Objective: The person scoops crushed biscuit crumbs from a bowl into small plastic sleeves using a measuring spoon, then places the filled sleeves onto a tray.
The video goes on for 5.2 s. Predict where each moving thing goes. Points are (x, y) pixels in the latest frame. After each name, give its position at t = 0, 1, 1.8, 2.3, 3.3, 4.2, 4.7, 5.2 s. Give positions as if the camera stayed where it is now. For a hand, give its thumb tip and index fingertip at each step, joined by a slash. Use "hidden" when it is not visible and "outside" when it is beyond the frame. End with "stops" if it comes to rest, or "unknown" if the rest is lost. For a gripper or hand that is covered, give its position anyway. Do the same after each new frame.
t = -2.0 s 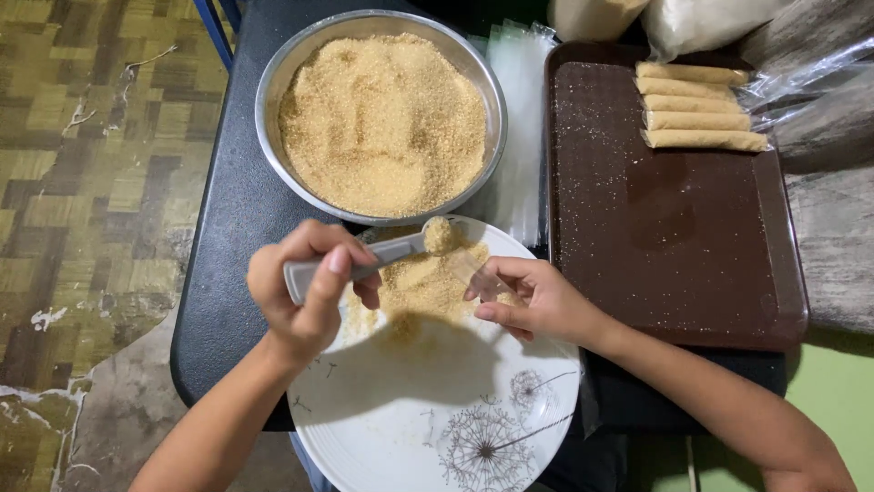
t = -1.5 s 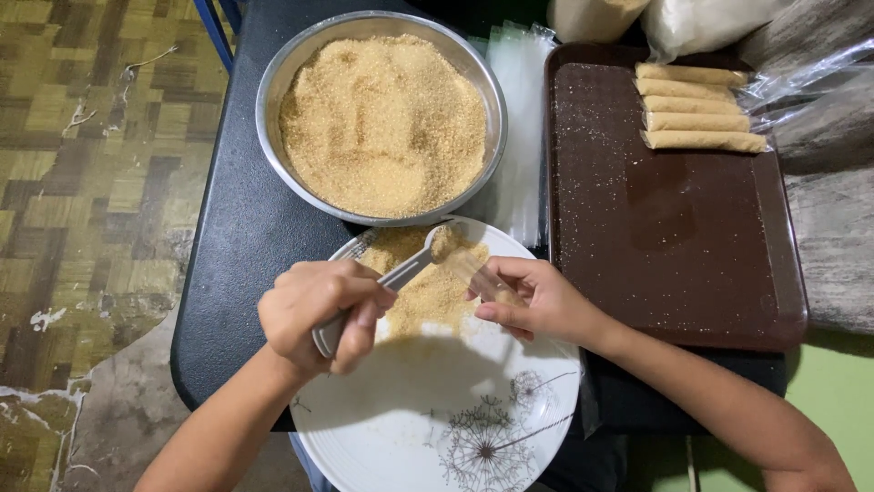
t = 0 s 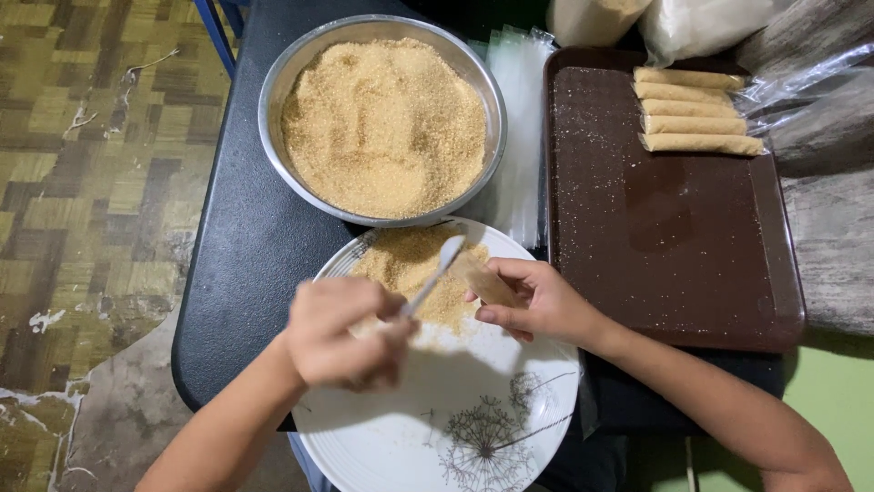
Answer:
gray measuring spoon: (417, 298) (324, 176) (343, 187) (335, 177) (363, 225) (381, 251) (390, 260) (393, 272)
left hand: (396, 376)/(408, 331) (328, 168)/(338, 171) (338, 181)/(348, 177) (318, 168)/(336, 165) (333, 204)/(358, 219) (361, 245)/(381, 258) (364, 269)/(385, 277) (372, 291)/(396, 290)
right hand: (473, 316)/(469, 301) (495, 318)/(486, 311) (487, 318)/(480, 304) (484, 319)/(479, 305) (475, 307)/(471, 295) stops

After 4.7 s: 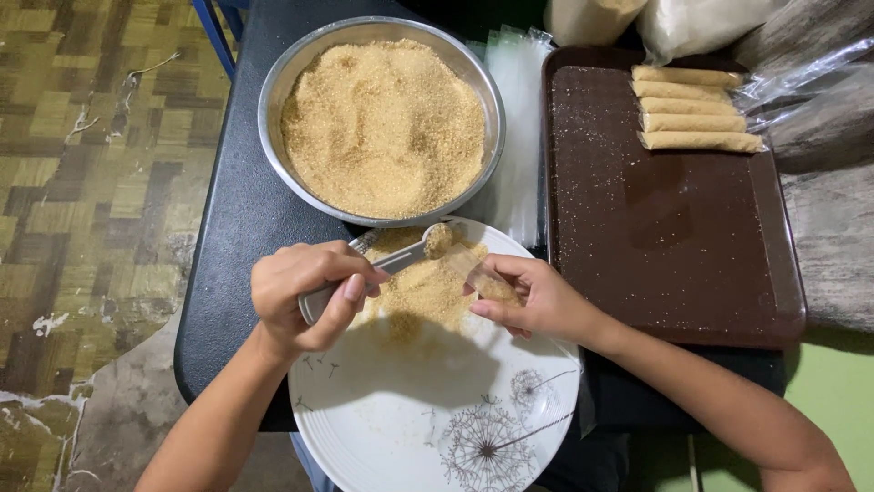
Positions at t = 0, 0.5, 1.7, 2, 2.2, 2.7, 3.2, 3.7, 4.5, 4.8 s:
gray measuring spoon: (384, 268) (388, 280) (414, 300) (399, 292) (347, 219) (293, 177) (326, 195) (343, 195) (334, 223) (363, 262)
clear plastic sleeve with crumbs: (503, 291) (501, 291) (500, 292) (500, 291) (512, 295) (526, 299) (514, 288) (513, 285) (505, 291) (505, 292)
left hand: (357, 277)/(380, 285) (366, 299)/(390, 298) (397, 336)/(409, 330) (374, 326)/(395, 319) (332, 237)/(347, 240) (299, 181)/(302, 194) (302, 183)/(317, 210) (340, 192)/(340, 194) (307, 230)/(323, 219) (339, 293)/(345, 276)
right hand: (471, 308)/(472, 297) (468, 308)/(468, 293) (468, 310)/(468, 295) (471, 308)/(471, 294) (489, 313)/(495, 301) (499, 314)/(504, 310) (489, 299)/(482, 284) (487, 298)/(482, 282) (478, 303)/(470, 286) (480, 302)/(473, 285)

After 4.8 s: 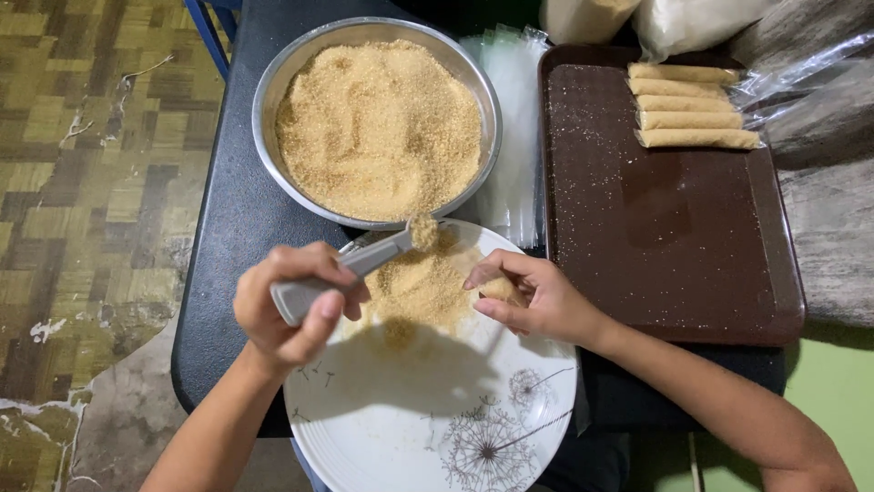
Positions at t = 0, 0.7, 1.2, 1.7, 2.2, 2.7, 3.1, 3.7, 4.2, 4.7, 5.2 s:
gray measuring spoon: (361, 264) (401, 302) (407, 305) (416, 308) (426, 304) (430, 304) (337, 216) (334, 199) (340, 201) (325, 192) (347, 225)
clear plastic sleeve with crumbs: (504, 291) (503, 289) (502, 286) (501, 286) (502, 286) (504, 286) (540, 298) (547, 284) (527, 286) (520, 290) (510, 290)
left hand: (338, 296)/(343, 278) (389, 339)/(404, 331) (395, 345)/(409, 340) (406, 377)/(411, 349) (419, 341)/(416, 348) (423, 341)/(418, 351) (326, 251)/(335, 249) (322, 218)/(336, 198) (323, 208)/(334, 193) (300, 198)/(312, 185) (322, 234)/(334, 223)
right hand: (479, 302)/(472, 285) (480, 302)/(481, 290) (478, 305)/(478, 291) (480, 305)/(479, 288) (484, 307)/(480, 288) (484, 309)/(479, 287) (512, 320)/(537, 316) (530, 294)/(501, 272) (508, 300)/(486, 251) (504, 307)/(488, 288) (489, 307)/(478, 285)

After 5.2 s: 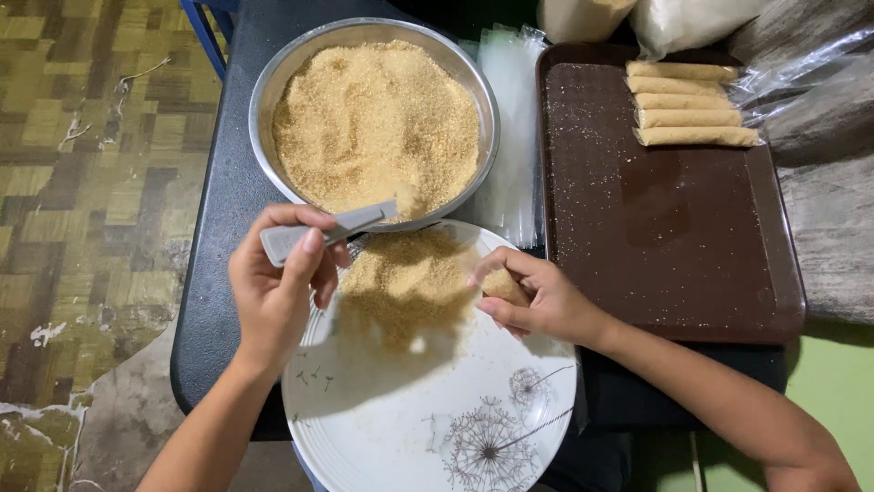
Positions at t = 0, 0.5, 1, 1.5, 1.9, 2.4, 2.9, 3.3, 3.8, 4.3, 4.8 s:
gray measuring spoon: (344, 224) (373, 254) (382, 259) (390, 275) (401, 292) (425, 302) (357, 256) (354, 248) (327, 199) (334, 210) (340, 208)
clear plastic sleeve with crumbs: (508, 288) (506, 291) (504, 288) (503, 286) (504, 286) (508, 287) (549, 283) (587, 266) (571, 280) (526, 301) (540, 300)
left hand: (319, 233)/(331, 222) (348, 276)/(356, 264) (355, 287)/(371, 276) (368, 312)/(384, 305) (387, 324)/(402, 320) (403, 376)/(421, 346) (346, 294)/(357, 292) (340, 281)/(359, 277) (314, 222)/(334, 206) (314, 216)/(335, 207) (324, 212)/(336, 198)
right hand: (487, 305)/(477, 284) (480, 309)/(478, 293) (482, 307)/(479, 292) (483, 305)/(478, 289) (485, 302)/(480, 285) (483, 306)/(479, 287) (528, 291)/(512, 279) (579, 250)/(544, 240) (557, 265)/(520, 250) (498, 320)/(479, 295) (509, 305)/(494, 304)

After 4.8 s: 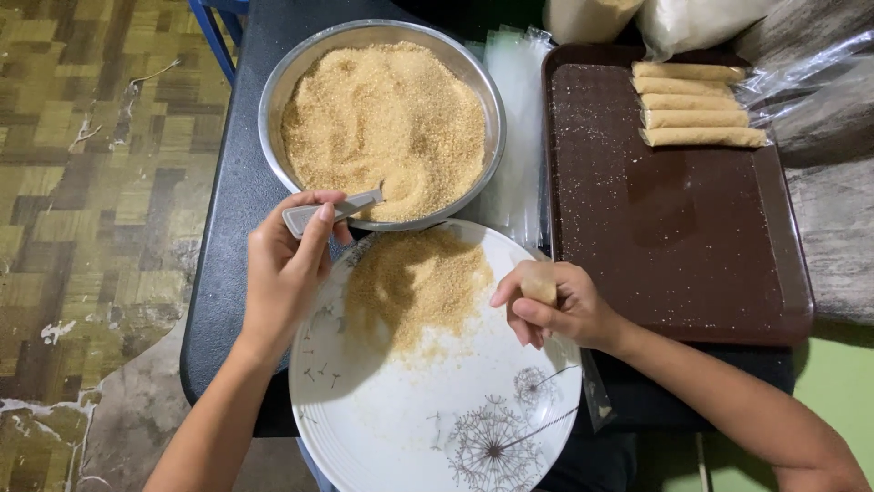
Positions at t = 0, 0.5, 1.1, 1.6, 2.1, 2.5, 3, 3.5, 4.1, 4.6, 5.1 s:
gray measuring spoon: (345, 206) (335, 198) (363, 234) (386, 260) (396, 267) (406, 276) (413, 286) (424, 294) (418, 294) (383, 268) (337, 197)
clear plastic sleeve with crumbs: (544, 298) (531, 303) (524, 302) (521, 300) (522, 299) (519, 298) (519, 299) (521, 299) (521, 301) (584, 276) (575, 289)
left hand: (330, 210)/(342, 196) (310, 199)/(324, 185) (334, 243)/(349, 225) (366, 289)/(371, 261) (381, 297)/(392, 276) (393, 307)/(407, 293) (399, 312)/(415, 308) (406, 329)/(422, 322) (401, 335)/(419, 316) (375, 292)/(392, 287) (324, 214)/(342, 190)
right hand: (513, 303)/(498, 303) (516, 296)/(494, 310) (520, 274)/(485, 308) (515, 270)/(485, 302) (515, 267)/(485, 299) (514, 269)/(482, 302) (513, 267)/(482, 300) (515, 266)/(485, 300) (520, 278)/(484, 304) (623, 246)/(551, 276) (604, 245)/(540, 275)

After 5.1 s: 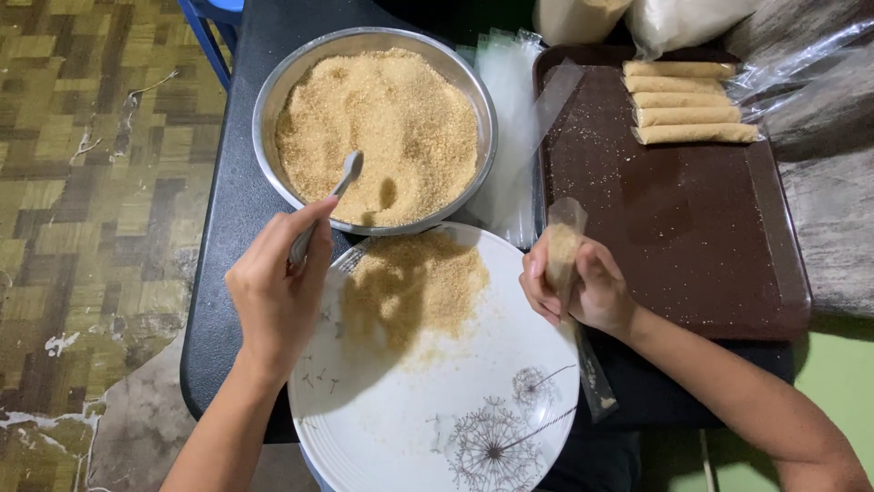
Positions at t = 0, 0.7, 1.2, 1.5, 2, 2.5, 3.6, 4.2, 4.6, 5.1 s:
gray measuring spoon: (328, 205) (341, 216) (318, 208) (339, 240) (383, 282) (390, 285) (379, 275) (370, 263) (367, 259) (372, 253)
clear plastic sleeve with crumbs: (567, 290) (528, 321) (528, 314) (519, 309) (519, 308) (516, 304) (556, 292) (667, 234) (712, 224) (736, 187)
left hand: (316, 222)/(332, 198) (328, 225)/(348, 210) (291, 210)/(307, 201) (308, 251)/(321, 248) (364, 311)/(375, 299) (375, 313)/(389, 309) (367, 302)/(385, 303) (360, 285)/(373, 287) (358, 285)/(360, 278) (360, 279)/(361, 272)
right hand: (594, 246)/(533, 276) (520, 312)/(493, 334) (515, 285)/(478, 314) (503, 292)/(475, 311) (502, 282)/(473, 306) (504, 279)/(471, 305) (537, 302)/(526, 299) (716, 198)/(661, 206) (804, 187)/(744, 197) (815, 100)/(771, 80)

